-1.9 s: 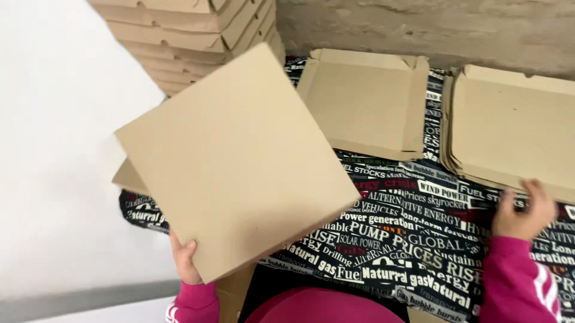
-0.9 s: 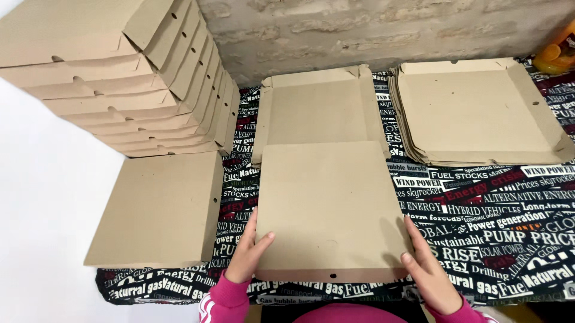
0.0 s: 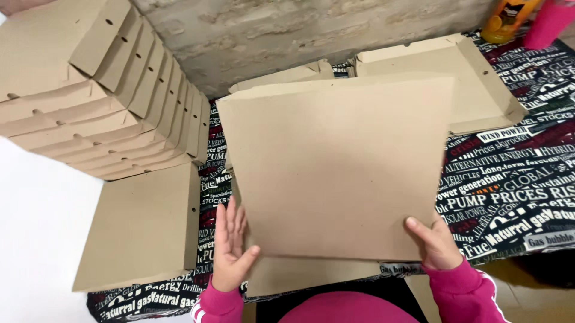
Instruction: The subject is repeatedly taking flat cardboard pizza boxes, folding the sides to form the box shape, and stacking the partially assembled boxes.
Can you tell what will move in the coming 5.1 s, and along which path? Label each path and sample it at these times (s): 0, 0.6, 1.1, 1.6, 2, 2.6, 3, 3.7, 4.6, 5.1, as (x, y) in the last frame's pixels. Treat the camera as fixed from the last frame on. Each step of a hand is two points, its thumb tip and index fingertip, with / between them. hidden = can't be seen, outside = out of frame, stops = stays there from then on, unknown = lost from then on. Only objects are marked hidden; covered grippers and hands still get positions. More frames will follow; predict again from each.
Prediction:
brown cardboard pizza box lid: (336, 170) (439, 109) (427, 127) (427, 127) (427, 127) (427, 127) (427, 127) (427, 127) (439, 130) (335, 187)
brown cardboard pizza box base: (310, 275) (310, 275) (303, 213) (304, 214) (304, 217) (293, 203) (279, 111) (288, 120) (277, 119) (277, 119)
left hand: (256, 247)/(220, 208) (222, 258)/(217, 247) (241, 186)/(231, 172) (238, 190)/(237, 166) (237, 191)/(225, 180) (233, 256)/(235, 249) (220, 156)/(215, 151) (278, 169)/(254, 157) (282, 171)/(275, 163) (260, 190)/(259, 184)
right hand: (408, 223)/(410, 197) (485, 163)/(481, 156) (389, 226)/(393, 196) (368, 247)/(368, 211) (373, 242)/(367, 222) (391, 247)/(383, 238) (359, 154)/(355, 143) (348, 146)/(349, 137) (430, 177)/(424, 173) (330, 248)/(323, 242)

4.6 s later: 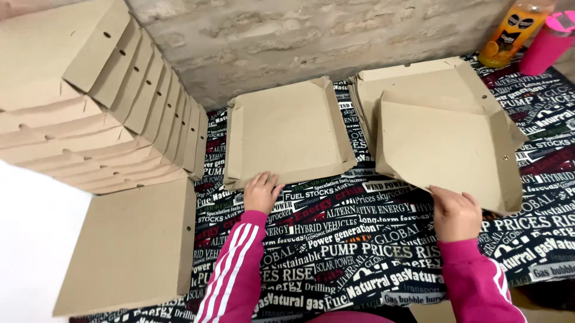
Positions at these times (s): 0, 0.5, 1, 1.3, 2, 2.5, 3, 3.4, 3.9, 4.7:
brown cardboard pizza box lid: (447, 151) (343, 206) (345, 208) (341, 207) (325, 218) (317, 228) (324, 233) (326, 233) (324, 232) (349, 165)
left hand: (283, 184)/(276, 176) (260, 203)/(259, 197) (290, 263)/(282, 258) (288, 271)/(276, 269) (268, 287)/(266, 284) (257, 289)/(255, 284) (263, 187)/(256, 173) (256, 186)/(261, 168) (251, 211)/(241, 195) (280, 233)/(272, 214)
right hand: (434, 196)/(428, 191) (334, 267)/(327, 261) (341, 274)/(335, 261) (445, 270)/(443, 264) (390, 301)/(404, 295) (396, 312)/(395, 303) (392, 310)/(397, 251) (388, 309)/(393, 252) (401, 290)/(396, 254) (407, 223)/(411, 209)

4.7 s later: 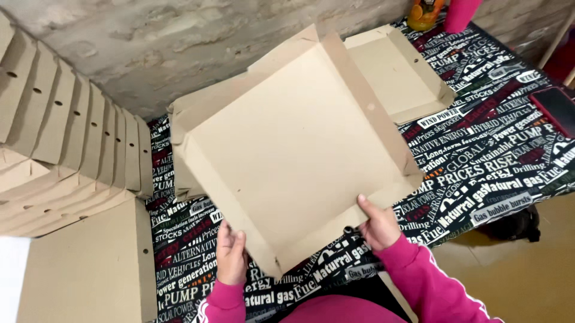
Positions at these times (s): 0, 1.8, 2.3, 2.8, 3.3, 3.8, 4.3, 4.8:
brown cardboard pizza box lid: (296, 153) hidden hidden (327, 89) stops
brown cardboard pizza box lid: (88, 267) (88, 267) (88, 267) (74, 287) (156, 305) (239, 219) (230, 225) (221, 225)
left hand: (242, 233)/(232, 216) (114, 316)/outside (109, 316)/(131, 311) outside outside (185, 264)/(179, 247) (185, 279)/(179, 255) (177, 295)/(153, 263)

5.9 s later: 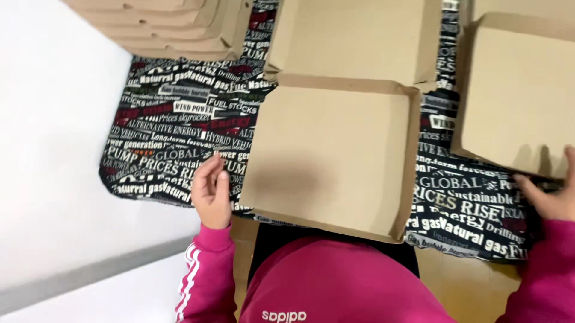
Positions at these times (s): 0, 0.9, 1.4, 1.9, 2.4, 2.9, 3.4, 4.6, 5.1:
brown cardboard pizza box lid: (521, 94) (558, 104) stops
brown cardboard pizza box base: (329, 157) (335, 153) (331, 155) (327, 163) (329, 160) (332, 160) (337, 149) outside (356, 20)
left hand: (222, 173)/(216, 161) (292, 218)/(281, 212) (284, 223)/(271, 220) (278, 217)/(265, 219) (278, 208)/(268, 212) (235, 171)/(236, 160) (232, 176)/(236, 172) (328, 71)/(323, 63) (337, 79)/(334, 78)
right hand: (521, 177)/(569, 148) (393, 246)/(402, 242) (430, 231)/(422, 207) (403, 100)/(406, 87) (386, 168)/(403, 130) (414, 187)/(434, 161) (409, 187)/(406, 173) (423, 183)/(416, 168) (416, 186)/(406, 174)

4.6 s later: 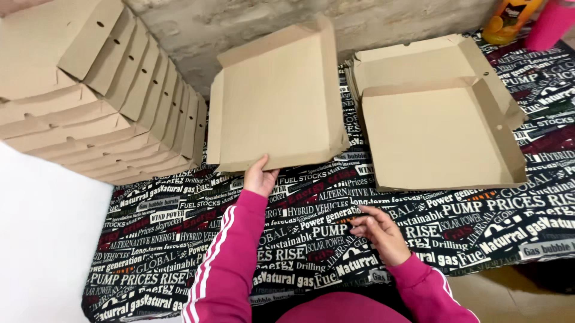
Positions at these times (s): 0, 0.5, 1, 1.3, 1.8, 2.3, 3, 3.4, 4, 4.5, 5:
brown cardboard pizza box lid: (438, 136) (438, 136) (438, 136) (438, 136) (436, 136) (323, 198) (307, 203) (298, 199) (302, 203) (300, 206) (302, 210)
brown cardboard pizza box base: (277, 100) (280, 114) (280, 114) (272, 131) stops
left hand: (267, 155)/(263, 151) (280, 158)/(279, 158) (281, 153)/(289, 161) (305, 167)/(299, 172) (313, 176)/(304, 161) (247, 173)/(254, 168) (271, 288)/(263, 284) (258, 282)/(250, 286) (262, 283)/(255, 283) (259, 288)/(253, 289) (254, 289)/(251, 289)
right hand: (369, 220)/(360, 209) (363, 224)/(354, 217) (363, 222)/(354, 215) (368, 222)/(362, 213) (422, 190)/(413, 185) (317, 269)/(308, 264) (331, 256)/(330, 238) (383, 246)/(378, 246) (370, 258)/(378, 250) (372, 271)/(381, 264) (378, 278)/(378, 272)

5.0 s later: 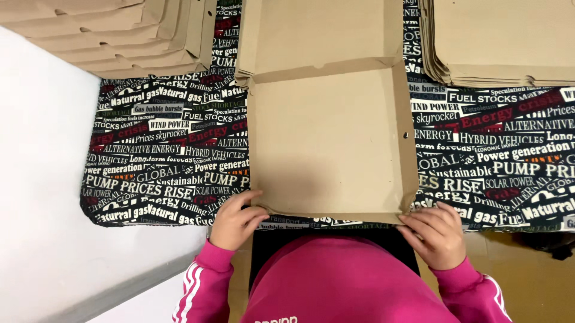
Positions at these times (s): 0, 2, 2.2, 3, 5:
brown cardboard pizza box lid: (331, 142) (332, 146) (333, 146) (403, 66) hidden
left hand: (266, 216)/(263, 215) (256, 108)/(243, 97) (259, 139)/(254, 127) (308, 159)/(305, 134) outside
right hand: (400, 224)/(402, 219) (404, 213)/(406, 191) (418, 194)/(425, 178) (424, 157)/(422, 157) unknown

